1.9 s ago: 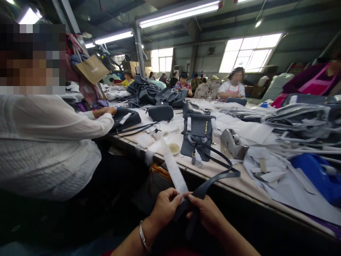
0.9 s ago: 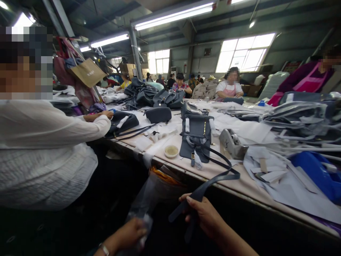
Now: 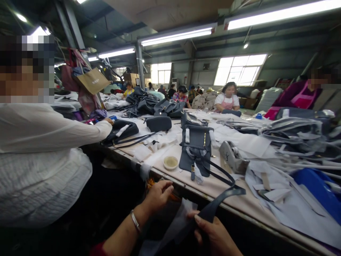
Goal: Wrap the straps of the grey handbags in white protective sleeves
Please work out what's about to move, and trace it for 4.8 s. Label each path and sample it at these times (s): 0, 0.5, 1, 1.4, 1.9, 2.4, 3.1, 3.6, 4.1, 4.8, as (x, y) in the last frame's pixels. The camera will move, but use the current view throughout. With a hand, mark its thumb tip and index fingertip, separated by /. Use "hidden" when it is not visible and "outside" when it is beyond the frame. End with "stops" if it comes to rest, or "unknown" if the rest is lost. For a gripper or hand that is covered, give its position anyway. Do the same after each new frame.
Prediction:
white protective sleeve: (175, 228) (180, 220) (171, 228) (178, 209) (179, 214) (183, 220) (183, 221) (186, 222) (190, 224) (188, 226)
left hand: (174, 189)/(175, 184) (175, 166)/(172, 162) (186, 211)/(192, 212) (184, 210)/(185, 214) (186, 215)/(185, 219) (191, 219)/(191, 223) (191, 221)/(193, 230) (197, 234)/(198, 242) (193, 237)/(190, 204) (196, 241)/(196, 237)
right hand: (196, 215)/(188, 216) (196, 216)/(188, 218) (191, 215)/(185, 215) (203, 209)/(197, 207) (211, 198)/(213, 209) (196, 210)/(195, 212) (194, 216)/(194, 228) (191, 225)/(188, 220) (195, 215)/(196, 218) (196, 206)/(199, 212)

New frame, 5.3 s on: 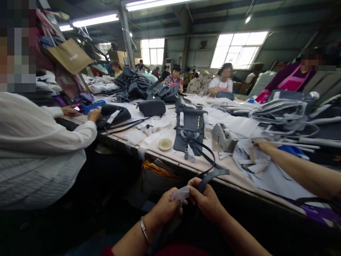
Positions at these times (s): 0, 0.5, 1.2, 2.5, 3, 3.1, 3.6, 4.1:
white protective sleeve: (180, 198) (179, 212) (182, 195) (176, 214) (183, 202) (183, 205) (187, 204) (179, 205)
left hand: (186, 199)/(184, 199) (171, 188)/(181, 188) (189, 200)/(190, 190) (190, 198)/(187, 202) (188, 195)/(187, 201) (189, 196)/(189, 202) (191, 199)/(191, 205) (182, 200)/(182, 185)
right hand: (187, 187)/(188, 192) (200, 211)/(203, 216) (190, 188)/(194, 193) (214, 162)/(203, 168) (203, 188)/(197, 183) (206, 184)/(196, 186) (197, 184)/(188, 190) (195, 181)/(192, 184)

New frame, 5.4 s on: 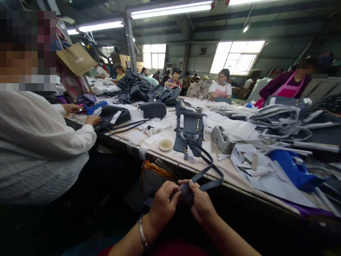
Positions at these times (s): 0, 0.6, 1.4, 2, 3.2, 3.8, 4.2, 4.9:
grey handbag with gold zipper: (190, 132) (189, 133) (190, 131) (190, 130) (189, 125) (191, 124) (192, 124) (194, 123)
white protective sleeve: (184, 196) (183, 192) (178, 192) (166, 193) hidden hidden (183, 150) (189, 144)
left hand: (179, 193)/(181, 192) (182, 198)/(184, 193) (176, 189)/(175, 192) (168, 185)/(168, 187) (151, 131)/(152, 134) unknown
right hand: (189, 180)/(184, 182) (189, 178)/(184, 181) (191, 177)/(182, 180) (201, 151)/(199, 152) unknown

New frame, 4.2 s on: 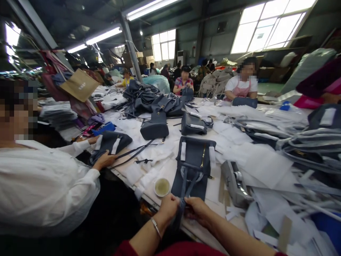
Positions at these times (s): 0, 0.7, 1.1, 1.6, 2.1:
grey handbag with gold zipper: (194, 167) (197, 163) (198, 160) (197, 162) (197, 163)
white protective sleeve: (178, 213) (187, 202) (190, 199) (189, 199) (187, 194)
left hand: (181, 200)/(178, 201) (190, 183)/(189, 183) (191, 183)/(192, 175) (186, 182)/(187, 182) (185, 168)/(186, 167)
right hand: (184, 196)/(184, 200) (195, 185)/(193, 185) (199, 180)/(197, 183) (200, 178)/(199, 181) (200, 168)/(198, 170)

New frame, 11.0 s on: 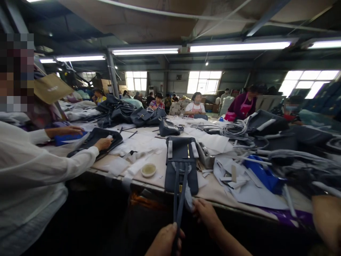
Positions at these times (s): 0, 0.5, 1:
left hand: (177, 218)/(184, 236) (179, 234)/(180, 236) (187, 255)/outside
right hand: (192, 199)/(193, 204) (182, 220)/(184, 229) (175, 231)/(170, 239)

